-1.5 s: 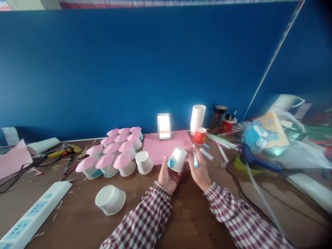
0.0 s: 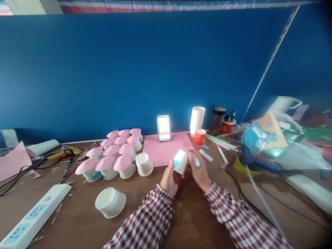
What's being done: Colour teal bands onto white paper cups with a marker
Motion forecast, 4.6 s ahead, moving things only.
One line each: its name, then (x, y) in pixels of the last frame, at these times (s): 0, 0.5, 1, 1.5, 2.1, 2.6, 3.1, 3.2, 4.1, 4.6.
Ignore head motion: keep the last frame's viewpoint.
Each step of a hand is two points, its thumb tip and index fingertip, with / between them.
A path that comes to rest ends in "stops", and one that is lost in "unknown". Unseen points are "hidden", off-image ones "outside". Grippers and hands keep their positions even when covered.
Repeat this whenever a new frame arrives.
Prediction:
white paper cup with teal patch: (180, 162) (179, 162) (175, 161) (172, 160) (173, 160) (174, 161) (178, 163) (178, 163) (184, 157) (179, 163)
white marker with teal end: (196, 160) (195, 160) (198, 157) (193, 162) (191, 165) (192, 165) (193, 160) (194, 160) (199, 156) (194, 159)
left hand: (173, 158)/(183, 156) (179, 162)/(182, 161) (171, 157)/(177, 157) (163, 155)/(171, 156) (164, 155)/(173, 156) (164, 155)/(174, 156) (172, 157)/(181, 158) (175, 159)/(183, 160) (181, 163)/(184, 165) (169, 156)/(180, 156)
right hand: (191, 155)/(188, 151) (190, 154)/(186, 152) (192, 152)/(191, 148) (189, 161)/(187, 154) (187, 162)/(186, 156) (192, 163)/(187, 156) (187, 156)/(186, 151) (186, 157)/(186, 151) (191, 153)/(193, 146) (188, 157)/(187, 149)

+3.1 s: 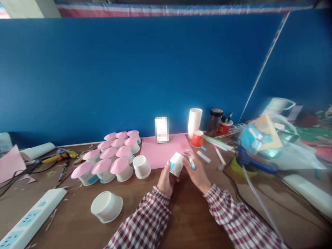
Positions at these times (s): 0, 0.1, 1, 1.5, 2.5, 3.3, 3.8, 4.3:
white paper cup with teal patch: (176, 165) (176, 164) (181, 159) (177, 165) (176, 166) (181, 161) (182, 161) (184, 158)
white marker with teal end: (191, 162) (191, 162) (196, 158) (192, 160) (191, 160) (197, 157) (197, 157) (200, 155)
left hand: (170, 159)/(179, 160) (173, 161)/(180, 162) (179, 165)/(182, 167) (166, 158)/(178, 158) (167, 158)/(179, 157) (188, 176)/(187, 165) (187, 173)/(188, 168) (180, 168)/(179, 164)
right hand: (184, 158)/(184, 153) (183, 159)/(184, 152) (189, 155)/(191, 147) (186, 159)/(184, 150) (184, 158)/(182, 153) (191, 153)/(189, 149) (190, 153)/(189, 149) (193, 151)/(193, 146)

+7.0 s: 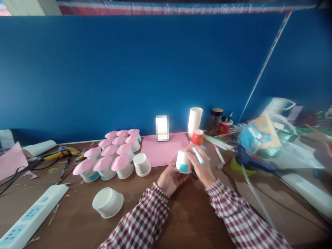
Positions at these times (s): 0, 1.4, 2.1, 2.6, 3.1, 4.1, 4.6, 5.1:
white paper cup with teal patch: (183, 162) (182, 161) (178, 161) (172, 160) (170, 160) (176, 157) (180, 160) (184, 161)
white marker with teal end: (198, 156) (198, 156) (192, 158) (196, 162) (191, 164) (195, 159) (195, 158) (197, 156)
left hand: (181, 169)/(182, 154) (181, 168)/(183, 163) (169, 159)/(180, 157) (160, 156)/(173, 155) (159, 156)/(173, 154) (168, 160)/(174, 156) (175, 164)/(182, 162) (186, 169)/(187, 162)
right hand: (189, 152)/(189, 148) (189, 151)/(189, 148) (185, 154)/(184, 148) (188, 158)/(185, 157) (184, 162)/(182, 159) (189, 154)/(187, 147) (189, 154)/(187, 147) (191, 152)/(190, 145)

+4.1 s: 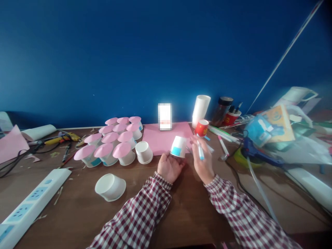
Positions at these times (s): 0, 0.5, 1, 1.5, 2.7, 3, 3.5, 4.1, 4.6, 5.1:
white paper cup with teal patch: (179, 147) (184, 150) (188, 151) (188, 151) (181, 154) (180, 153) stops
left hand: (171, 150)/(178, 146) (178, 153)/(185, 152) (190, 159)/(191, 152) (180, 150)/(186, 149) (175, 147)/(182, 147) (174, 146)/(179, 146) (169, 144)/(176, 144) (171, 144)/(180, 144) stops
right hand: (195, 144)/(192, 137) (194, 144)/(192, 137) (196, 142)/(195, 136) (198, 142)/(196, 135) (192, 146)/(187, 140) (193, 146)/(191, 137) (197, 146)/(195, 145) (194, 148)/(190, 150) (190, 150)/(190, 148) (193, 149)/(191, 151)

